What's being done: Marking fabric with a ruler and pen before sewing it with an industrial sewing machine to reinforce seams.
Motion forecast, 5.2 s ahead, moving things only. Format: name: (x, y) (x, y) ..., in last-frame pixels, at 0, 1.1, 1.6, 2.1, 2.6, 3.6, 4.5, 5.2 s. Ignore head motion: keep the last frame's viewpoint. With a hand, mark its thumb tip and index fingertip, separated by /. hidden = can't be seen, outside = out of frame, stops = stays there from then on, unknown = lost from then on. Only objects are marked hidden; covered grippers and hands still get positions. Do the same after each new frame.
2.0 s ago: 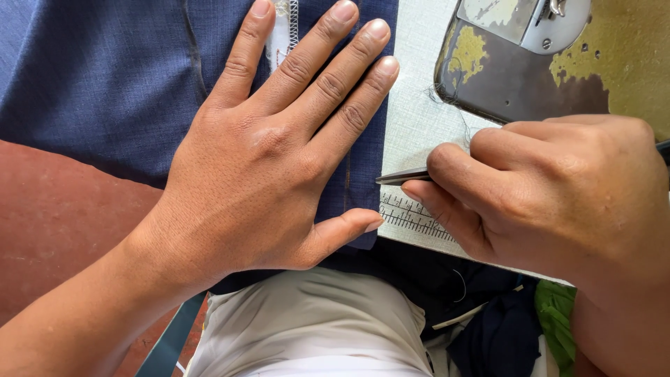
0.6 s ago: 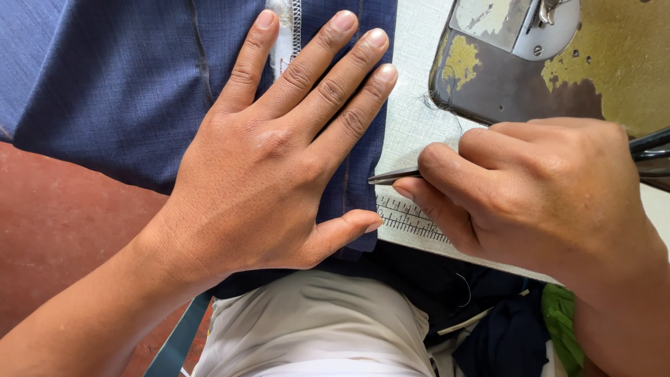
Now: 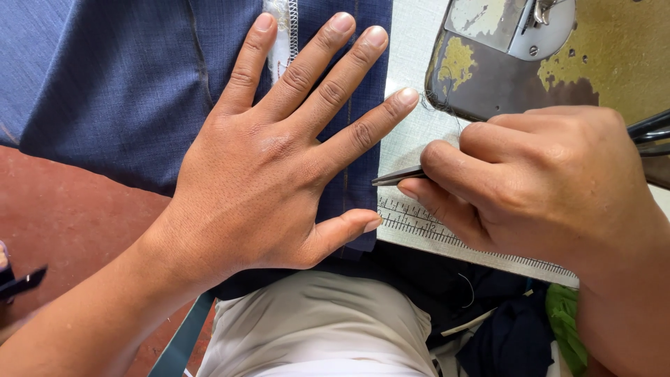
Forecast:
blue fabric garment: (178, 96) (178, 91) (175, 88) (174, 91) (176, 90) (197, 90) (197, 81) (200, 74)
black-handled tailor's scissors: (565, 155) (570, 155) (571, 152) (566, 154) (569, 150) (584, 155) stops
left hand: (386, 224)/(419, 95) (387, 223)/(420, 93) (403, 211)/(421, 97) (394, 212)/(417, 94) (395, 213)/(418, 95) (397, 205)/(393, 77) (397, 205)/(397, 79) (400, 206)/(399, 79)
right hand: (407, 167)/(473, 184) (408, 172)/(473, 186) (405, 167)/(465, 184) (397, 175)/(460, 180) (399, 177)/(464, 180) (415, 142)/(481, 169) (407, 158)/(467, 179) (408, 158)/(475, 179)

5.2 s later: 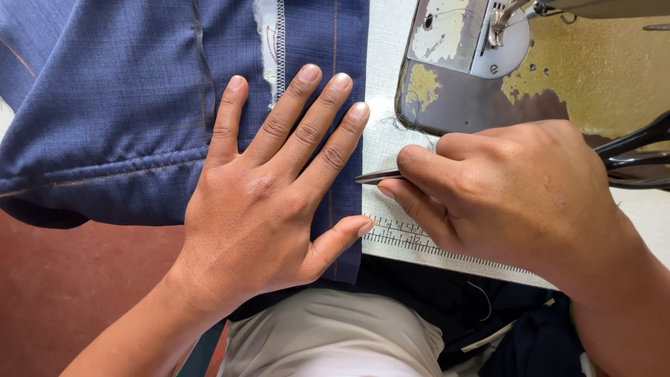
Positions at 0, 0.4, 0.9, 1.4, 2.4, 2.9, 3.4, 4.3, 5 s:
blue fabric garment: (191, 120) (191, 122) (186, 124) (178, 119) (178, 120) (178, 120) (168, 127) (181, 128) (182, 122)
black-handled tailor's scissors: (544, 168) (545, 164) (535, 157) (557, 152) (550, 160) (541, 157) (541, 152) (549, 158) (552, 155)
left hand: (377, 221)/(366, 108) (375, 221)/(366, 107) (376, 221)/(366, 108) (385, 209)/(372, 59) (387, 209)/(371, 58) (386, 213)/(372, 59) (377, 253)/(357, 143) (382, 225)/(370, 102) (383, 222)/(377, 98)
right hand: (386, 176)/(451, 191) (384, 173)/(447, 188) (381, 172)/(441, 180) (396, 156)/(462, 171) (392, 171)/(454, 184) (385, 168)/(442, 182) (391, 165)/(454, 183) (390, 175)/(457, 187) (393, 163)/(455, 179)

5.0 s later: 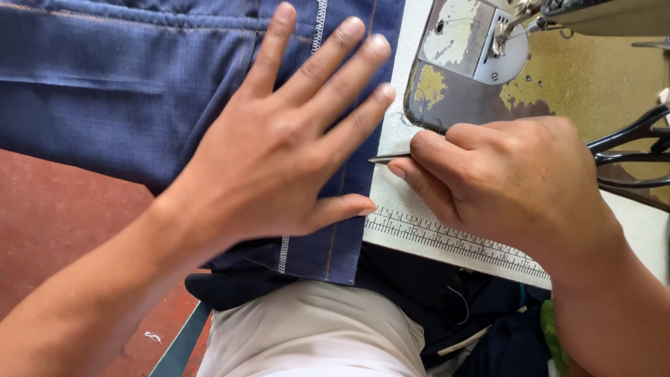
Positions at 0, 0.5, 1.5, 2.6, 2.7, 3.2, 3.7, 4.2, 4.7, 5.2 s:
blue fabric garment: (204, 94) (215, 98) (215, 98) (215, 93) (216, 93) (217, 95) (223, 95) (212, 99) (212, 98) (194, 112)
black-handled tailor's scissors: (544, 155) (549, 160) (548, 160) (551, 160) (551, 161) (540, 156) (538, 165) (540, 166) (533, 168) (582, 155)
left hand: (389, 207)/(390, 90) (383, 220)/(402, 108) (392, 220)/(405, 90) (392, 222)/(410, 94) (391, 225)/(422, 108) (391, 224)/(417, 106) (389, 236)/(386, 151) (374, 220)/(385, 116) (377, 220)/(385, 117) (356, 267)/(356, 204)
right hand: (397, 156)/(454, 174) (401, 174)/(461, 183) (402, 175)/(461, 187) (403, 177)/(458, 191) (401, 177)/(461, 193) (392, 179)/(456, 191) (387, 176)/(445, 193) (396, 180)/(458, 197) (390, 181)/(452, 198) (439, 147)/(487, 163)

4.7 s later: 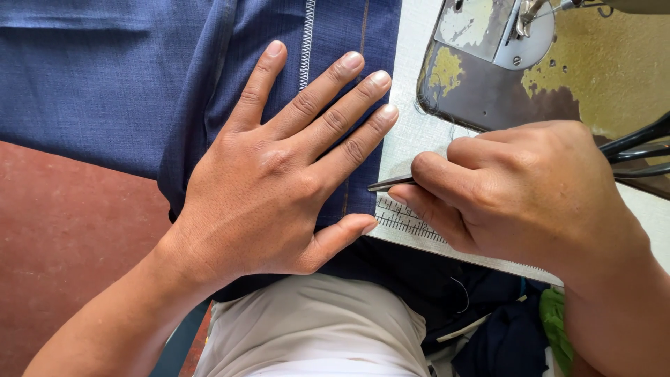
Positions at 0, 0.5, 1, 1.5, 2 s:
blue fabric garment: (205, 88) (183, 106) (139, 134) (126, 178) (172, 171)
black-handled tailor's scissors: (555, 168) (609, 154) (580, 210) (602, 222) (602, 222)
left hand: (385, 222)/(395, 109) (363, 277)/(363, 206) (327, 233)/(330, 222) (337, 286)/(346, 276) (315, 260)/(315, 251)
right hand: (398, 178)/(464, 197) (452, 142)/(503, 160) (503, 151)/(525, 148) (377, 296)/(379, 289) (397, 286)/(405, 280)

